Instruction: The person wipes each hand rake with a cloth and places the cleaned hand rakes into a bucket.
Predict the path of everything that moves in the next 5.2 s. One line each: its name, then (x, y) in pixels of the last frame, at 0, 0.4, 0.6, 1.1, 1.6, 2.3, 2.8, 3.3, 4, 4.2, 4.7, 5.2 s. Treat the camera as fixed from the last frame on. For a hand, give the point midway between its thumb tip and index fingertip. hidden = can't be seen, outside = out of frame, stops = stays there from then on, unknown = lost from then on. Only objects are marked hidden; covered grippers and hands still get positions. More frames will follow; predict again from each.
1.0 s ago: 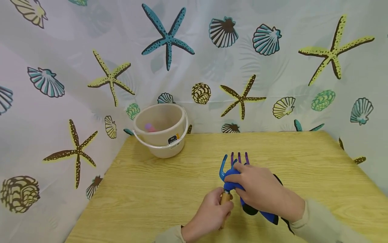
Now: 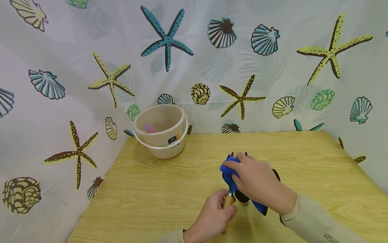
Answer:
blue and black cloth: (247, 184) (250, 195) (258, 199) (257, 177) (252, 199) (256, 203) (268, 176) (259, 197) (249, 192) (245, 184) (247, 193) (246, 193)
right hand: (227, 169) (229, 180) (236, 182) (236, 168) (232, 180) (235, 185) (246, 169) (236, 179) (226, 179) (225, 171) (226, 178) (226, 177)

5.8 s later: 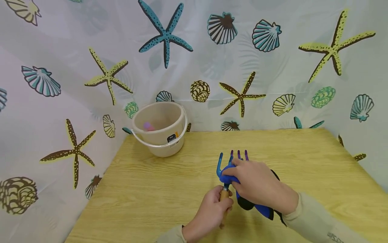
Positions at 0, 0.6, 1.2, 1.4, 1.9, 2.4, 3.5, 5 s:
blue hand rake with wooden handle: (226, 189) (227, 188) (227, 188) (228, 190) (229, 191) (227, 192) (224, 187) (219, 184)
blue and black cloth: (247, 191) (255, 167) (254, 196) (250, 193) (248, 189) (264, 193) (257, 184) (246, 187)
left hand: (233, 193) (234, 194) (234, 193) (235, 197) (234, 198) (232, 197) (228, 186) (226, 185)
right hand: (227, 175) (233, 161) (233, 177) (229, 177) (227, 175) (240, 177) (243, 168) (230, 173)

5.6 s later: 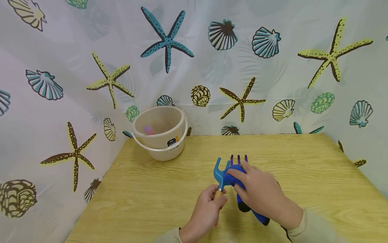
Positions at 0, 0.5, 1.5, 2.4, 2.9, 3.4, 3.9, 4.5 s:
blue hand rake with wooden handle: (220, 190) (225, 194) (228, 197) (226, 194) (228, 195) (226, 195) (223, 191) (223, 191)
blue and black cloth: (246, 192) (253, 184) (249, 182) (248, 197) (251, 193) (250, 198) (257, 190) (251, 190)
left hand: (227, 190) (231, 194) (233, 198) (231, 194) (233, 195) (232, 194) (229, 192) (230, 191)
right hand: (230, 176) (234, 163) (229, 161) (227, 179) (232, 175) (232, 183) (239, 168) (235, 172)

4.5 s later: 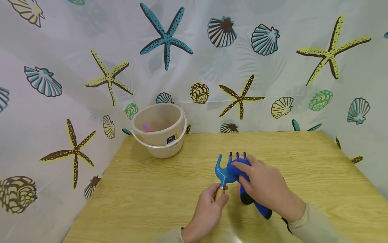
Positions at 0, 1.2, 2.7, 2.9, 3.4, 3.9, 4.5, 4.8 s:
blue hand rake with wooden handle: (222, 188) (218, 185) (225, 191) (223, 191) (229, 191) stops
blue and black cloth: (250, 186) (240, 183) (242, 179) (242, 188) (250, 177) (257, 173) (249, 189) (251, 189)
left hand: (229, 187) (226, 185) (230, 192) (230, 192) (233, 192) stops
right hand: (234, 168) (226, 170) (220, 169) (222, 181) (228, 160) (236, 155) (231, 172) (233, 170)

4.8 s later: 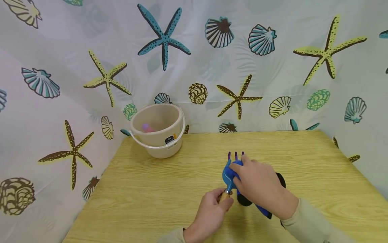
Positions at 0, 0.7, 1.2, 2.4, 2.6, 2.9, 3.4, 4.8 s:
blue hand rake with wooden handle: (228, 191) (225, 190) (225, 189) (220, 185) (218, 185) (218, 185) (218, 183) (220, 190)
blue and black cloth: (249, 188) (245, 195) (253, 183) (241, 195) (243, 183) (242, 179) (241, 178) (239, 191)
left hand: (232, 191) (231, 189) (230, 188) (228, 187) (226, 185) (225, 185) (226, 183) (229, 186)
right hand: (231, 170) (227, 178) (234, 163) (226, 183) (230, 170) (231, 164) (230, 164) (219, 182)

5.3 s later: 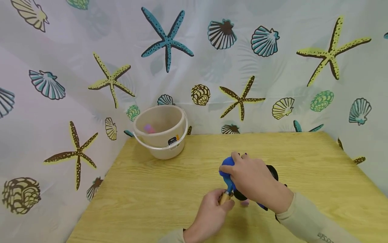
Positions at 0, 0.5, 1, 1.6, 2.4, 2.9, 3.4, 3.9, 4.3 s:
blue hand rake with wooden handle: (228, 193) (231, 192) (230, 192) (228, 190) (226, 189) (223, 186) (224, 188) (225, 189) (228, 193)
blue and black cloth: (245, 182) (249, 188) (251, 191) (254, 181) (259, 182) (249, 197) (253, 177) (244, 188) (258, 180)
left hand: (233, 194) (237, 193) (234, 195) (234, 190) (233, 189) (231, 187) (232, 188) (232, 189) (235, 193)
right hand: (224, 171) (230, 179) (232, 172) (233, 164) (241, 164) (231, 181) (236, 159) (226, 170) (233, 157)

